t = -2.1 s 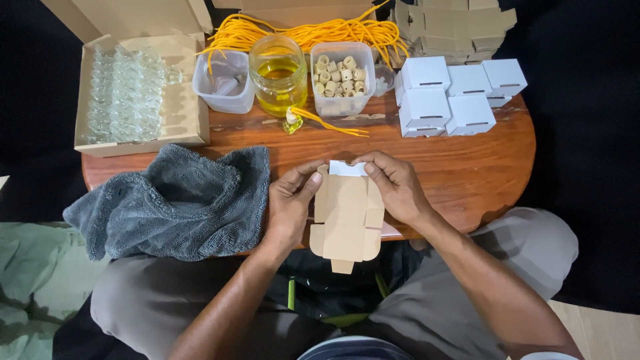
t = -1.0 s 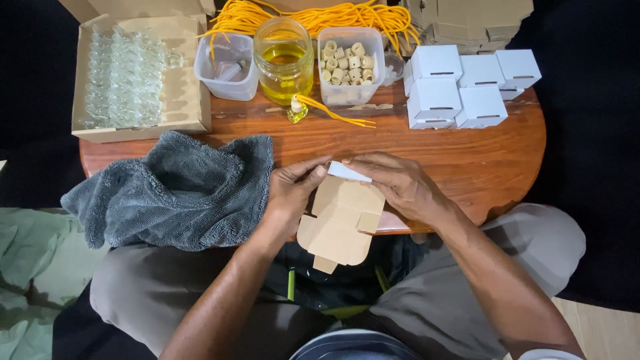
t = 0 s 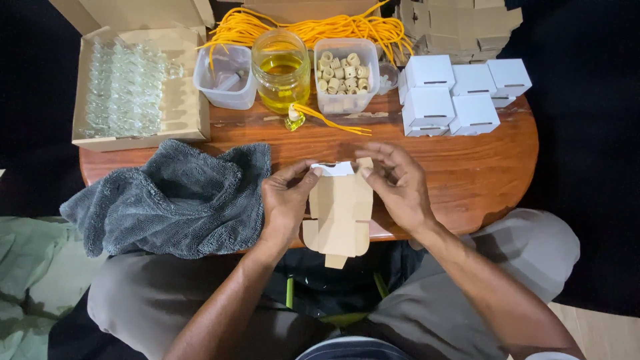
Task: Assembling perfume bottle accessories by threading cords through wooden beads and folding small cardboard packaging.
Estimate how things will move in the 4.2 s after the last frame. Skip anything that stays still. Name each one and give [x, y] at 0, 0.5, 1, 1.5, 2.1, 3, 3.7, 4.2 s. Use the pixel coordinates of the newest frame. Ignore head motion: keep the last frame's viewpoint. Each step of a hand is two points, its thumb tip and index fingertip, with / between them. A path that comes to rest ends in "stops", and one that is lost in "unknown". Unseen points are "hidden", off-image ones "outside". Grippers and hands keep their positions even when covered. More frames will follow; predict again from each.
small white folding cardboard box: [339, 208] [335, 209] [338, 210] [333, 213] [333, 214] [348, 206] [349, 204] [355, 216]
left hand: [322, 171]/[317, 160] [319, 172]/[315, 162] [318, 173]/[315, 163] [317, 173]/[315, 164] [317, 175]/[315, 167] [330, 175]/[328, 169] [334, 176]/[333, 170] [343, 180]/[344, 176]
right hand: [363, 172]/[368, 139] [364, 168]/[354, 157] [368, 169]/[358, 150] [366, 172]/[354, 154] [367, 175]/[353, 157] [335, 222]/[356, 134] [354, 183]/[350, 151] [363, 174]/[354, 178]

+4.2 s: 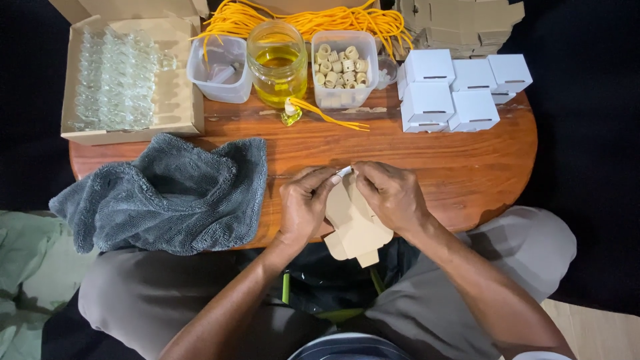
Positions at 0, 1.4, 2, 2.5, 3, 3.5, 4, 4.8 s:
small white folding cardboard box: [352, 213] [343, 200] [345, 181] [338, 180] [323, 177] [329, 173] [320, 175] [321, 171]
filled perfume bottle with orange cord: [291, 115] [291, 115] [291, 115] [291, 115] [289, 115] [315, 146] [314, 170] [314, 176]
left hand: [340, 176]/[341, 172] [339, 174]/[336, 157] [330, 185]/[322, 168] [323, 183]/[320, 172] [297, 162]/[308, 153] [291, 159]/[302, 152] [301, 157]/[309, 148] [307, 156]/[307, 146]
right hand: [361, 170]/[352, 174] [337, 216]/[328, 162] [332, 206]/[334, 147] [321, 197]/[333, 146] [303, 122]/[288, 106] [329, 142]/[318, 129] [315, 164]/[310, 150] [324, 174]/[315, 157]

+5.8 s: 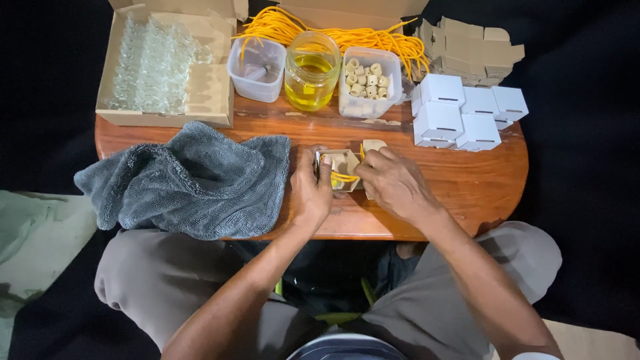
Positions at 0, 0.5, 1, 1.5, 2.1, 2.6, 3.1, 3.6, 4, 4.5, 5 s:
small white folding cardboard box: [342, 169] [341, 168] [336, 164] [343, 168] [340, 168] [350, 170] [349, 177] [352, 179] stops
filled perfume bottle with orange cord: [338, 179] [338, 178] [334, 177] [335, 178] [335, 178] [335, 178] [342, 185] [346, 186] [347, 187] [349, 187] [344, 189]
left hand: [325, 158]/[326, 146] [324, 159]/[328, 149] [331, 155]/[326, 148] [328, 157]/[324, 149] [325, 156]/[323, 145] [328, 158]/[325, 150] [335, 165]/[334, 152] [339, 167]/[336, 156] [339, 167]/[337, 157] [342, 169]/[340, 157] [343, 167]/[348, 155]
right hand: [367, 177]/[362, 177] [361, 170]/[353, 172] [345, 169]/[339, 165] [372, 180]/[364, 170] [348, 188]/[346, 161] [387, 166]/[394, 138] [366, 185]/[368, 143] [351, 208]/[363, 151] [350, 209]/[364, 154] [351, 206]/[364, 155] [351, 201]/[354, 157]

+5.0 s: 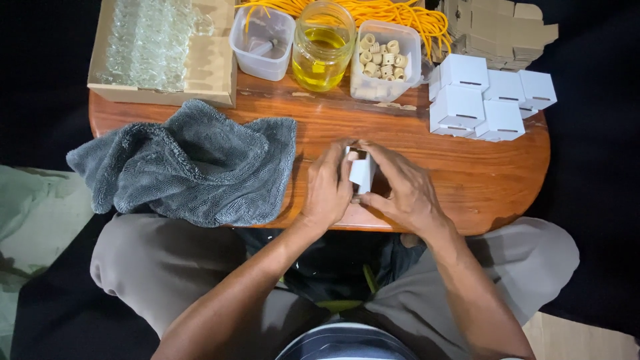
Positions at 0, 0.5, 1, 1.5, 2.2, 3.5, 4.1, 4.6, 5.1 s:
small white folding cardboard box: [360, 172] [348, 174] [349, 176] [351, 175] [361, 173] [372, 154] [364, 161] [377, 172] [394, 182]
left hand: [351, 155]/[357, 142] [319, 154]/[346, 147] [320, 154]/[356, 154] [332, 156]/[356, 149] [349, 151]/[362, 147] [347, 156]/[350, 148] [352, 152]/[348, 159] [349, 148]/[355, 174] [377, 184]/[375, 182]
right hand: [358, 192]/[364, 145] [341, 203]/[357, 156] [342, 204]/[350, 163] [343, 204]/[347, 162] [346, 195]/[361, 145] [376, 161]/[383, 140] [391, 154]/[378, 145] [386, 159]/[378, 152] [397, 188]/[403, 166]

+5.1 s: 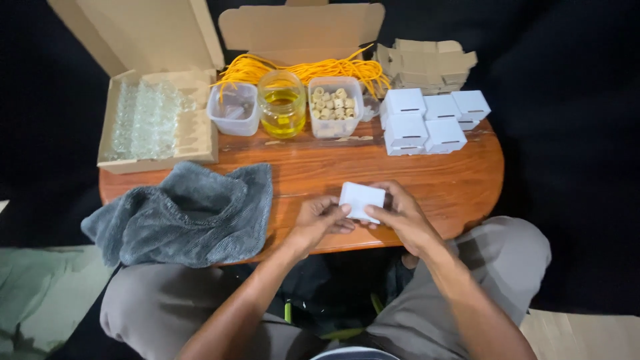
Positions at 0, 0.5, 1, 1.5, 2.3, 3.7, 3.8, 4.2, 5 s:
small white folding cardboard box: [362, 202] [486, 168] [474, 141] stops
small empty glass bottle: [188, 103] [188, 103] [188, 103] [188, 103] [188, 103] [188, 103] [188, 103] [186, 100] [233, 155]
left hand: [350, 207]/[350, 206] [361, 206]/[367, 204] [356, 206]/[362, 206] [331, 186]/[341, 193] [177, 138]/[169, 124] [168, 110]/[174, 99] [163, 114]/[173, 110] [180, 99]/[174, 101] [237, 149]/[247, 142]
right hand: [365, 207]/[369, 187] [496, 167]/[501, 158] [485, 139]/[493, 131] [511, 122]/[508, 132] [292, 199]/[289, 199] [285, 201]/[292, 202] [285, 201]/[292, 203] [286, 200]/[299, 206] [273, 180]/[273, 171]

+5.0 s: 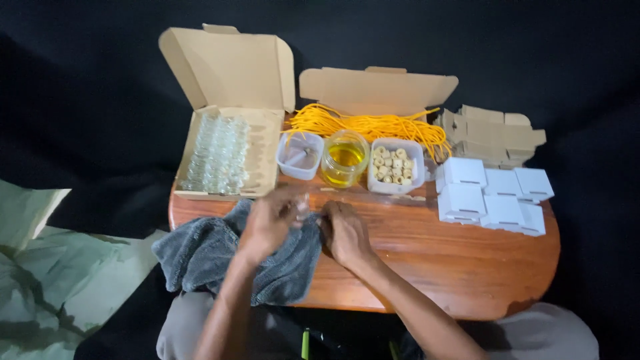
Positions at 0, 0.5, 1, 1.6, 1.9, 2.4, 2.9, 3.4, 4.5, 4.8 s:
small empty glass bottle: [299, 207] [313, 228] [323, 226] [335, 223] [325, 223] [305, 218] [314, 197] [345, 209] stops
grey fluffy towel: [235, 252] [245, 250] [241, 250] [240, 251] [240, 250] [242, 247] [248, 255] stops
plastic syringe: [297, 158] [297, 158] [297, 158] [297, 158] [297, 158] [297, 158] [297, 158] hidden [349, 140] [346, 139]
left hand: [304, 203]/[313, 196] [316, 224]/[314, 217] [303, 216]/[304, 207] [326, 232]/[331, 212] [319, 225]/[318, 204] [287, 209]/[294, 197] [325, 193]/[322, 175] [344, 218]/[344, 209] [324, 167]/[322, 172] [340, 158]/[341, 143]
right hand: [323, 224]/[325, 215] [329, 224]/[326, 217] [322, 230]/[320, 216] [337, 225]/[328, 218] [338, 219]/[329, 211] [348, 209]/[336, 205] [338, 245]/[323, 242] [291, 154]/[289, 159] [355, 140]/[346, 122] [352, 144]/[350, 137]

